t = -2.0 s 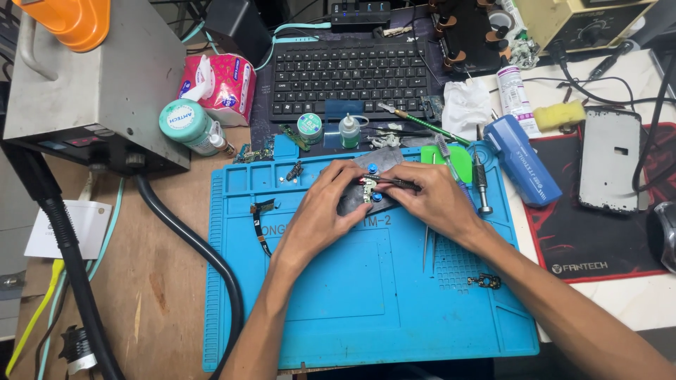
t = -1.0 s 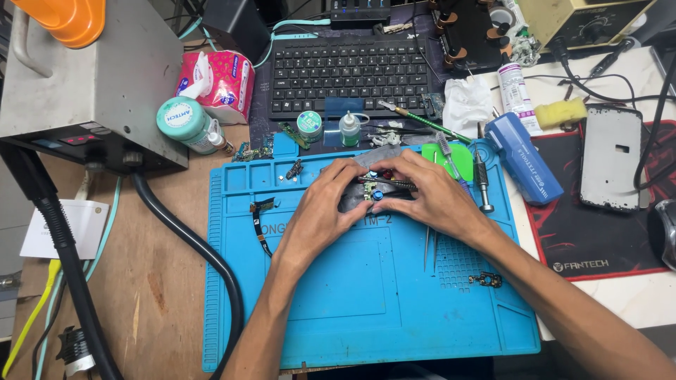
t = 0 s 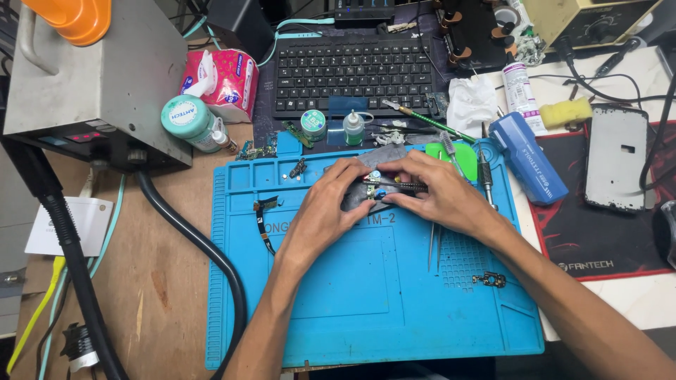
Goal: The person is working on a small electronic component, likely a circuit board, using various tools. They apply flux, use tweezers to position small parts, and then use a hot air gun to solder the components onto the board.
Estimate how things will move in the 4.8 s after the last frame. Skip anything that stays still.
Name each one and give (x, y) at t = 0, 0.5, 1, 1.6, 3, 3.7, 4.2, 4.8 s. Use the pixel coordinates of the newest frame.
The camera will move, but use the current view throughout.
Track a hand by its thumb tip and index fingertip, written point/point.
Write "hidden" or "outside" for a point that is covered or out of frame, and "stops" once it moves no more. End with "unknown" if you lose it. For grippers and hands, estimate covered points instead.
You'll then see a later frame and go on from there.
gray magnetic holder plate: (380, 179) (378, 178) (378, 180) (377, 180) (362, 185) (380, 180) stops
black precision hand tool: (401, 186) (399, 184) (398, 184) (409, 183) (352, 197) (408, 188) (409, 186) (395, 199)
yellow magnetic pin: hidden hidden (397, 177) (400, 178) hidden (357, 179) stops
left hand: (372, 204)/(374, 170) (371, 204)/(374, 170) (371, 203)/(374, 170) (377, 215)/(372, 158) (307, 179)/(337, 148) (355, 183)/(354, 179) (349, 195)/(348, 189) (353, 189)/(354, 187)
right hand: (387, 200)/(380, 167) (384, 194)/(380, 168) (384, 194)/(380, 169) (407, 190)/(402, 170) (368, 195)/(357, 188) (406, 197)/(398, 170) (401, 195)/(397, 168) (388, 205)/(383, 170)

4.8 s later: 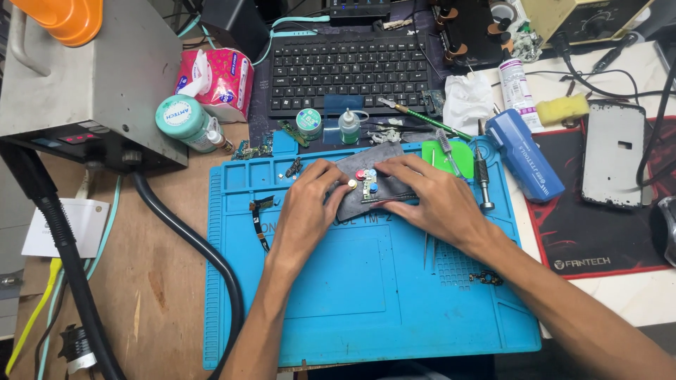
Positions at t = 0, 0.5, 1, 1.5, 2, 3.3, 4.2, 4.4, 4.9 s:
black precision hand tool: (391, 198) (389, 198) (387, 199) (388, 199) (388, 199) (420, 174) (412, 176) (422, 171) (406, 175)
left hand: (349, 188)/(350, 186) (357, 189)/(353, 189) (358, 191)/(361, 188) (356, 191)/(359, 188) (356, 193)/(359, 190) (373, 206)/(366, 177) (368, 215)/(360, 162) (365, 221)/(363, 164) (361, 222)/(369, 163)
right hand: (384, 204)/(379, 169) (381, 205)/(373, 172) (379, 203)/(374, 172) (380, 203)/(373, 173) (379, 203)/(372, 169) (406, 166)/(398, 158) (401, 163)/(395, 157) (408, 157)/(401, 153) (403, 166)/(397, 163)

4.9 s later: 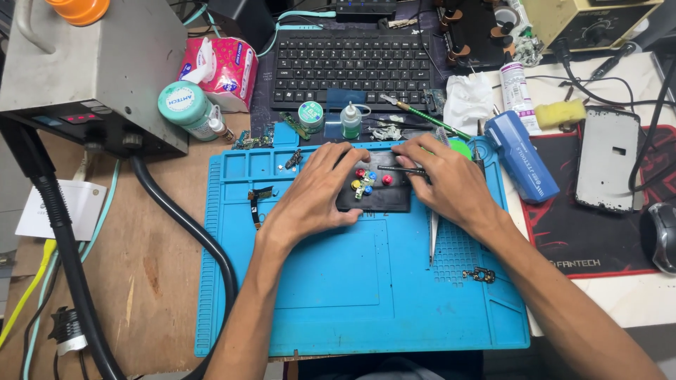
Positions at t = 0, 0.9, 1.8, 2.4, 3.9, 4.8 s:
black precision hand tool: (405, 170) (420, 160) (318, 136) (296, 148) (661, 262) (665, 262)
small amber flux bottle: (218, 123) (218, 123) (217, 137) (218, 127) (628, 266) (614, 247)
black and red computer mouse: (660, 236) hidden hidden hidden outside outside
left hand: (358, 216)/(369, 157) (355, 211)/(361, 155) (223, 133)/(223, 130) (236, 136)/(215, 113) (635, 263)/(662, 254) (624, 240)/(647, 228)
right hand: (402, 161)/(396, 158) (410, 156)/(401, 144) (287, 149)/(290, 157) (265, 156)/(268, 165) (653, 238)/outside (649, 236)/outside

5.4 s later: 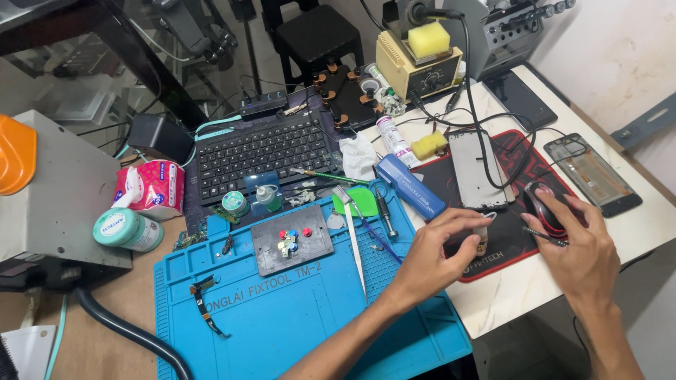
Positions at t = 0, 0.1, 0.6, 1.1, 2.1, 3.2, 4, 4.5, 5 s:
black precision hand tool: (547, 236) (547, 236) (547, 238) (562, 246) (315, 246) (320, 257) (348, 203) (340, 219) (345, 247)
small amber flux bottle: (480, 241) (479, 240) (471, 241) (449, 244) (286, 226) (299, 231) (316, 202) (312, 216) (319, 226)
left hand: (475, 235)/(492, 220) (475, 235)/(491, 220) (468, 235)/(483, 220) (443, 239)/(461, 225) (260, 223)/(270, 203) (268, 224)/(256, 228) (279, 248)/(257, 210) (298, 268)/(271, 217) (297, 269)/(273, 214)
right hand: (530, 220)/(541, 195) (529, 220)/(541, 195) (524, 223)/(544, 189) (543, 211)/(560, 193) (293, 240)/(290, 212) (294, 238)/(286, 225) (307, 213)/(306, 196) (311, 220)/(303, 206) (319, 233)/(310, 219)

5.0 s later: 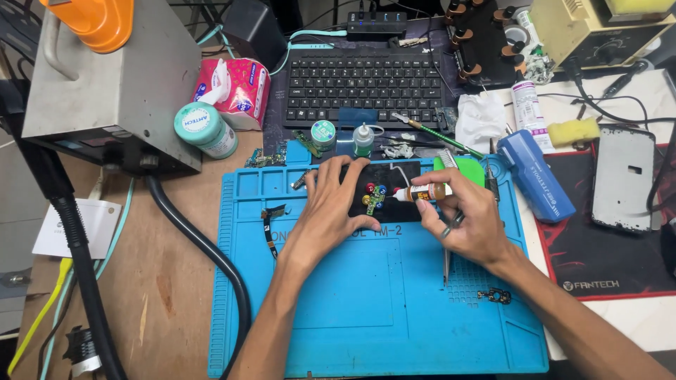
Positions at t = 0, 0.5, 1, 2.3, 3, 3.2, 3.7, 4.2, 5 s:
gray magnetic holder plate: (382, 193) (383, 192) (382, 193) (381, 192) (382, 192) (382, 191) (382, 193) (366, 203) (366, 203)
black precision hand tool: (450, 227) (441, 237) (436, 237) (434, 238) (432, 241) (433, 239) (454, 218) (452, 220) (313, 160)
small amber flux bottle: (425, 193) (421, 202) (418, 203) (416, 203) (413, 206) (414, 204) (424, 184) (409, 190) (243, 151)
left hand: (376, 229)/(369, 162) (376, 231)/(370, 162) (377, 230)/(370, 161) (378, 230)/(370, 161) (376, 230)/(369, 162) (377, 231)/(369, 162) (380, 230)/(362, 167) (407, 223)/(397, 180) (254, 149)/(245, 134)
right hand: (422, 201)/(417, 182) (414, 209)/(414, 191) (413, 210)/(411, 193) (412, 210)/(409, 194) (408, 215)/(406, 198) (410, 211)/(408, 193) (422, 193)/(427, 170) (413, 199)/(418, 180) (325, 178)/(308, 174)

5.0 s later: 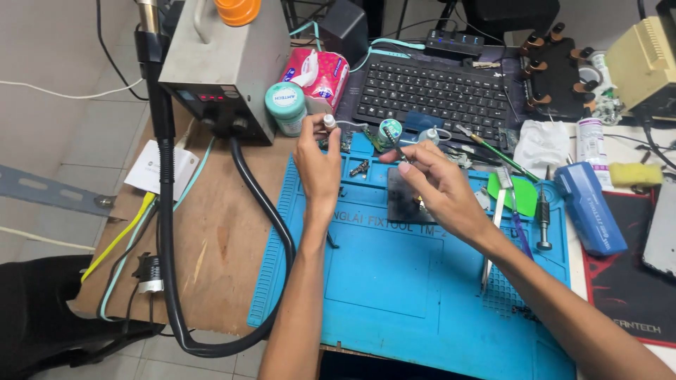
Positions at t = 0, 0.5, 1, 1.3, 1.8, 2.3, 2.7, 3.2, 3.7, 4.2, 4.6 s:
black precision hand tool: (396, 146) (412, 148) (401, 165) (344, 161) (284, 155) (290, 149) (288, 151) (307, 182) (329, 216) (353, 254) (346, 252)
left hand: (335, 131)/(330, 115) (334, 130)/(329, 114) (248, 126)/(226, 130) (241, 129)/(224, 125) (239, 131)/(227, 127) (239, 130)/(227, 127) (239, 130)/(227, 128) (234, 138)/(223, 127) (210, 141)/(197, 130) (137, 152)/(175, 142) (129, 131)/(156, 119)
right hand: (404, 163)/(387, 158) (412, 169)/(395, 151) (401, 180)/(385, 161) (347, 179)/(330, 163) (292, 175)/(273, 168) (299, 171)/(281, 163) (298, 173)/(278, 162) outside/(332, 353) unknown

